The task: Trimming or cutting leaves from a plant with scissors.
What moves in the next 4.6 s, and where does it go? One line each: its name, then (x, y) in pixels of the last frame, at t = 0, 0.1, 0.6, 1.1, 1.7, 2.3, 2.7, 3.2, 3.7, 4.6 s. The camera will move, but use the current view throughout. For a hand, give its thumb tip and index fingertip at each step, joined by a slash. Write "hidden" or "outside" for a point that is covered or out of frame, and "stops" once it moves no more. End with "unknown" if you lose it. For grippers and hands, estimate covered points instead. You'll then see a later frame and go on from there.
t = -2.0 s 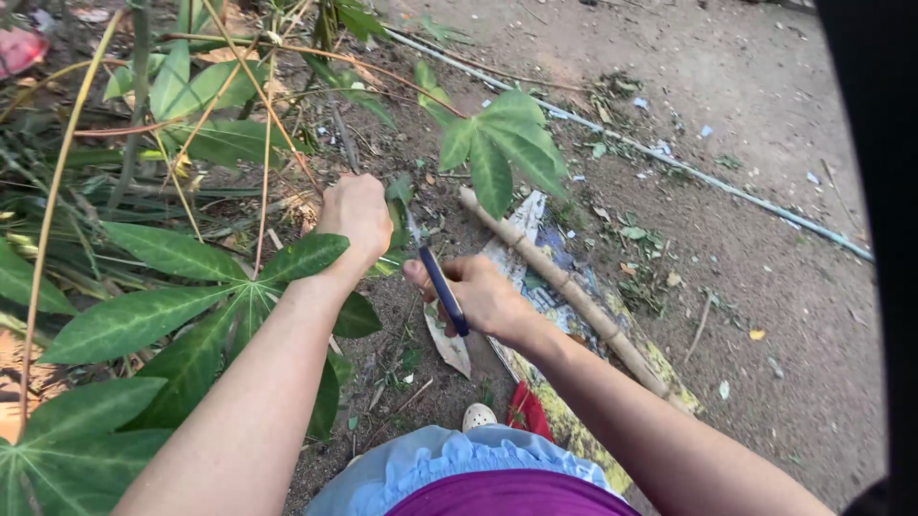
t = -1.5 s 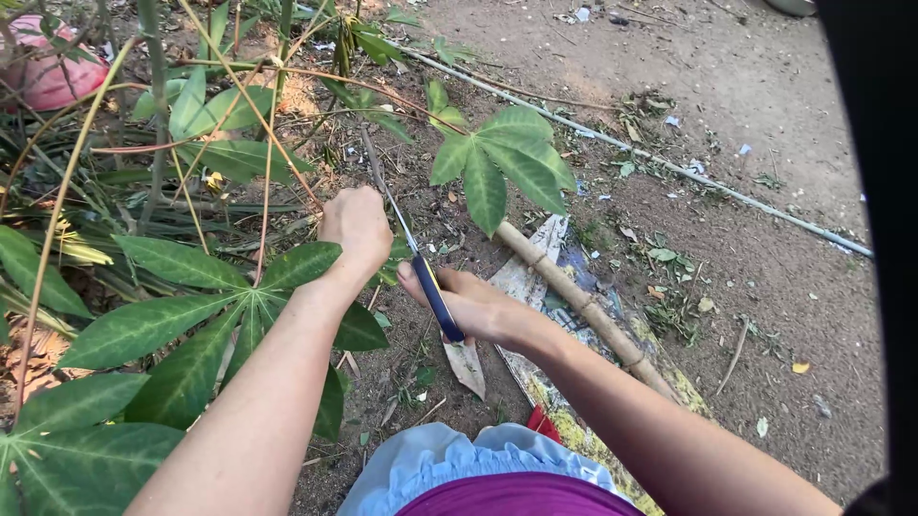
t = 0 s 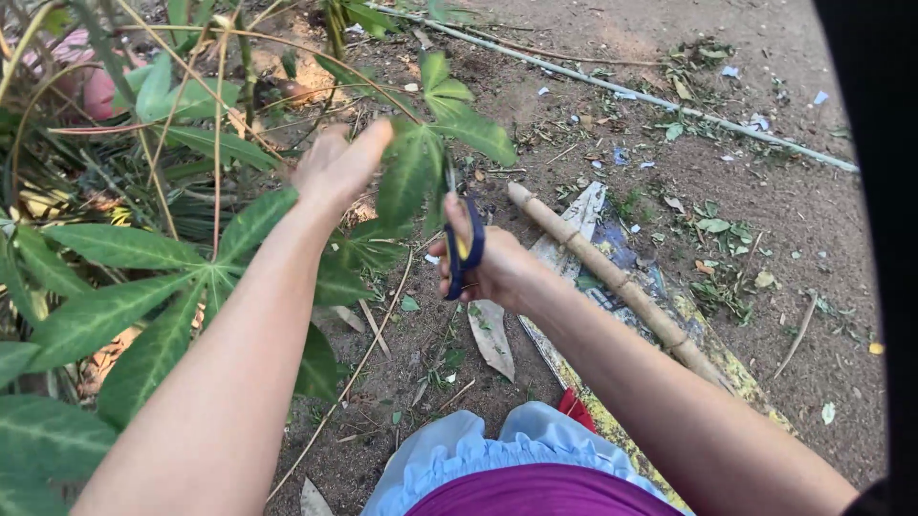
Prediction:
blue and yellow scissors: (459, 236) (462, 234) (484, 252) (482, 276) (577, 192) (554, 186) (523, 255) (566, 219) (523, 213) (516, 265)
broad lobed cassava leaf: (423, 158) (437, 147) (460, 100) (505, 84) (491, 47) (483, 72) (476, 73) (467, 86) (483, 82) (499, 101)
left hand: (383, 135)/(340, 133) (410, 101)/(352, 126) (382, 84)/(382, 83) (422, 50)/(417, 66) (417, 60)/(425, 70) (416, 94)/(428, 104) (409, 93)/(417, 102) (402, 111)/(414, 118) (412, 116)/(424, 124) (425, 120)/(422, 120)
right hand: (458, 193)/(440, 253) (456, 197)/(440, 257) (478, 231)/(463, 286) (480, 267)/(468, 293) (577, 162)/(536, 211) (558, 171)/(526, 202) (541, 226)/(499, 266) (563, 193)/(531, 235) (531, 199)/(488, 232) (530, 249)/(486, 278)

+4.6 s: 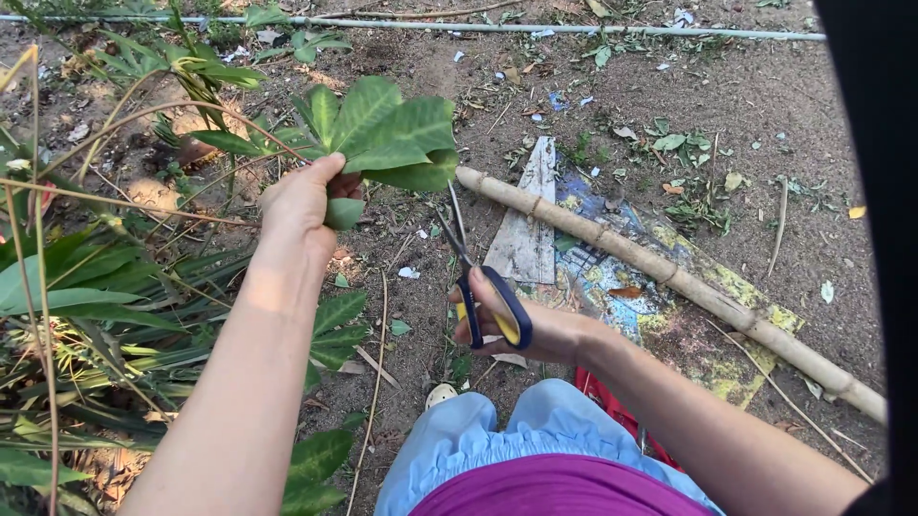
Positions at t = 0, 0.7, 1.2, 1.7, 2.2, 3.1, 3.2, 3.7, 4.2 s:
blue and yellow scissors: (478, 282) (485, 275) (505, 258) (467, 253) (452, 285) (505, 252) (508, 266) (463, 253) (451, 272)
broad lobed cassava leaf: (390, 140) (379, 160) (378, 172) (400, 170) (397, 176) (390, 196) (386, 197) (395, 198) (395, 200)
left hand: (336, 158)/(333, 158) (342, 181)/(338, 179) (342, 193)/(341, 193) (355, 194)/(358, 195) (360, 194)/(363, 194) (345, 210)/(357, 211) (341, 209)/(353, 212) (353, 213)/(361, 216) (359, 213)/(367, 216)
right hand: (484, 267)/(453, 300) (495, 252)/(468, 293) (493, 243)/(478, 284) (463, 244)/(449, 284) (456, 267)/(436, 309) (492, 234)/(479, 276) (503, 237)/(481, 285) (461, 239)/(448, 284) (449, 255)/(440, 299)

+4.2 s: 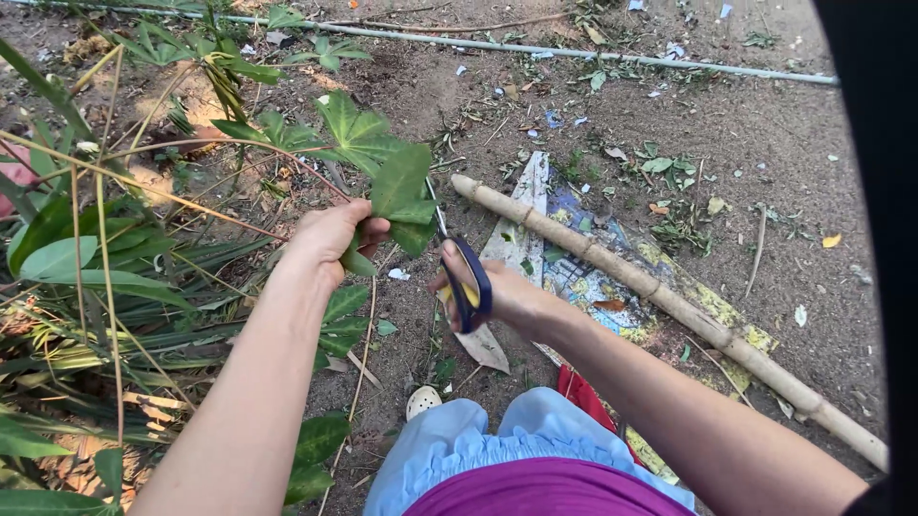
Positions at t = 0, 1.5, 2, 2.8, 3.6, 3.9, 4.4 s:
blue and yellow scissors: (455, 265) (410, 248) (462, 302) (442, 291) (418, 264) (453, 245) (411, 245)
broad lobed cassava leaf: (402, 193) (362, 187) (338, 174) (340, 218) (357, 242) (337, 238) (376, 247)
left hand: (365, 203)/(373, 208) (351, 187)/(356, 194) (336, 177)/(344, 180) (337, 179)/(334, 174) (357, 201)/(360, 197) (336, 201)/(336, 198) (352, 199)/(349, 196)
right hand: (456, 248)/(441, 292) (398, 239)/(400, 282) (456, 276)/(450, 320) (431, 272)/(431, 314) (404, 259)/(417, 301) (429, 240)/(442, 281) (393, 246)/(416, 295)

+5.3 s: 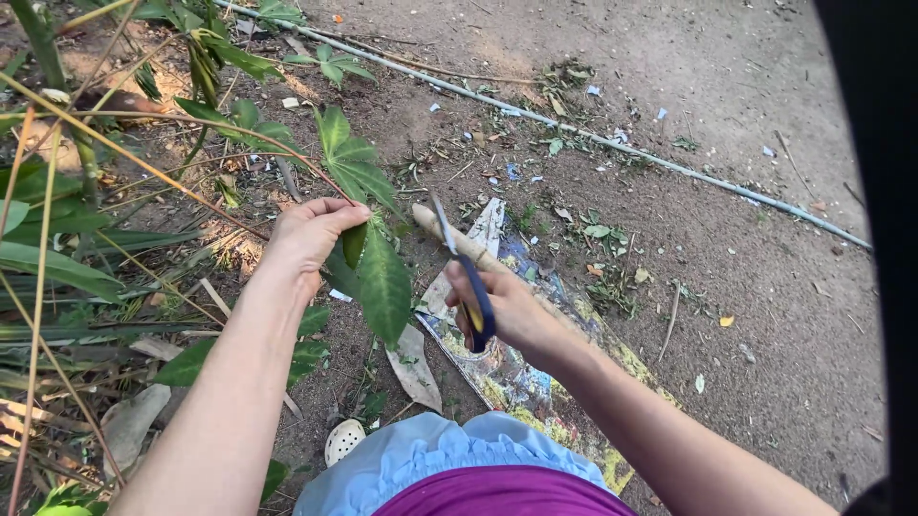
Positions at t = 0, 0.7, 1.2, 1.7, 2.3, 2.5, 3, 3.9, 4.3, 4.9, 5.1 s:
blue and yellow scissors: (462, 280) (460, 334) (473, 321) (450, 304) (470, 272) (488, 308) (448, 275) (435, 309) (477, 312) (507, 299) (472, 291)
broad lobed cassava leaf: (376, 269) (380, 198) (387, 191) (402, 190) (377, 201) (373, 195) (369, 221) (367, 234) (368, 236) (329, 247) (306, 198)
left hand: (365, 210)/(359, 206) (368, 160)/(354, 156) (365, 183)/(347, 171) (380, 199)/(376, 197) (364, 210)/(359, 206) (361, 204)/(354, 199) (370, 223)/(364, 221) (363, 240)/(358, 235) (366, 239)/(361, 237) (329, 232)/(326, 229) (307, 185)/(303, 192)
right hand: (448, 275)/(451, 313) (472, 332)/(443, 374) (479, 303)/(456, 352) (446, 298)/(438, 329) (461, 269)/(454, 293) (486, 293)/(465, 327) (439, 274)/(438, 311) (428, 318)/(429, 336) (468, 306)/(460, 337) (500, 287)/(485, 325) (476, 277)/(457, 325)

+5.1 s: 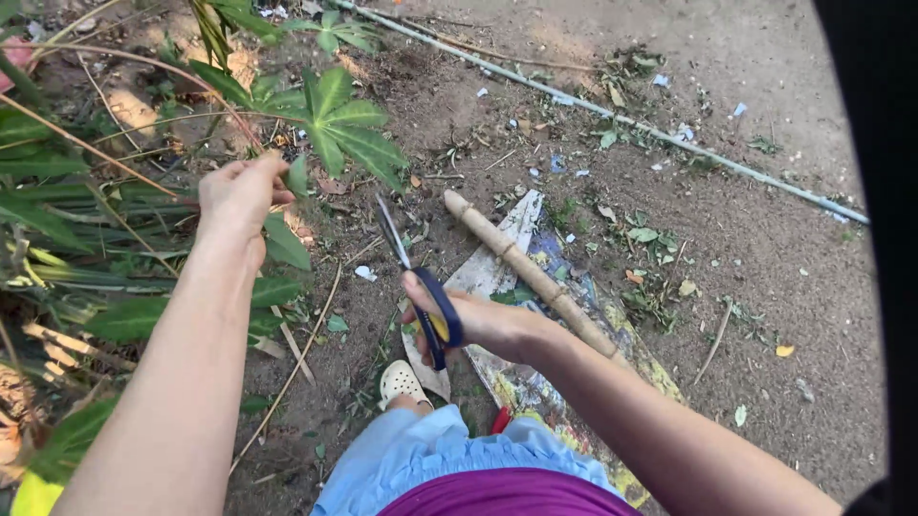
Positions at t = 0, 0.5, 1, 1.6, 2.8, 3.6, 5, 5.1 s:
blue and yellow scissors: (420, 290) (392, 238) (400, 237) (404, 218) (403, 180) (387, 189) (391, 191) (407, 195)
large green cassava leaf: hidden hidden (265, 64) (267, 31) (312, 148) (326, 153) (327, 167) (318, 172)
left hand: (283, 165)/(280, 171) (283, 77)/(258, 110) (231, 113)/(236, 118) (206, 31)/(225, 41) (281, 157)/(274, 161) (299, 163)/(302, 167) (314, 170)/(316, 173) (308, 172)/(310, 175)
right hand: (416, 276)/(409, 322) (378, 219)/(384, 271) (383, 216)/(396, 269) (387, 204)/(398, 257) (389, 168)/(400, 214) (371, 179)/(385, 220) (379, 184)/(396, 228) (388, 193)/(405, 231)

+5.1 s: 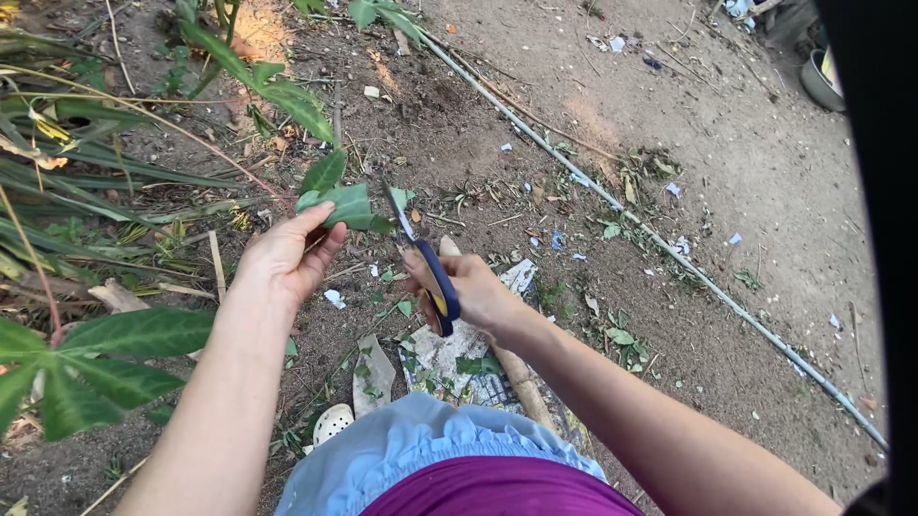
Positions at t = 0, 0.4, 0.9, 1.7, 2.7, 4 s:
blue and yellow scissors: (426, 265) (408, 288) (426, 304) (402, 301) (389, 275) (408, 281)
large green cassava leaf: (336, 201) (345, 193) (334, 194) (343, 204) (334, 189) (348, 227)
left hand: (326, 204)/(326, 206) (334, 197)/(332, 199) (326, 200)/(325, 202) (337, 198)/(335, 202) (327, 189)/(334, 196) (337, 235)/(327, 233)
right hand: (408, 263)/(412, 297) (393, 287)/(396, 314) (418, 287)/(412, 321) (393, 296)/(393, 330) (376, 267)/(380, 307) (394, 285)/(410, 286)

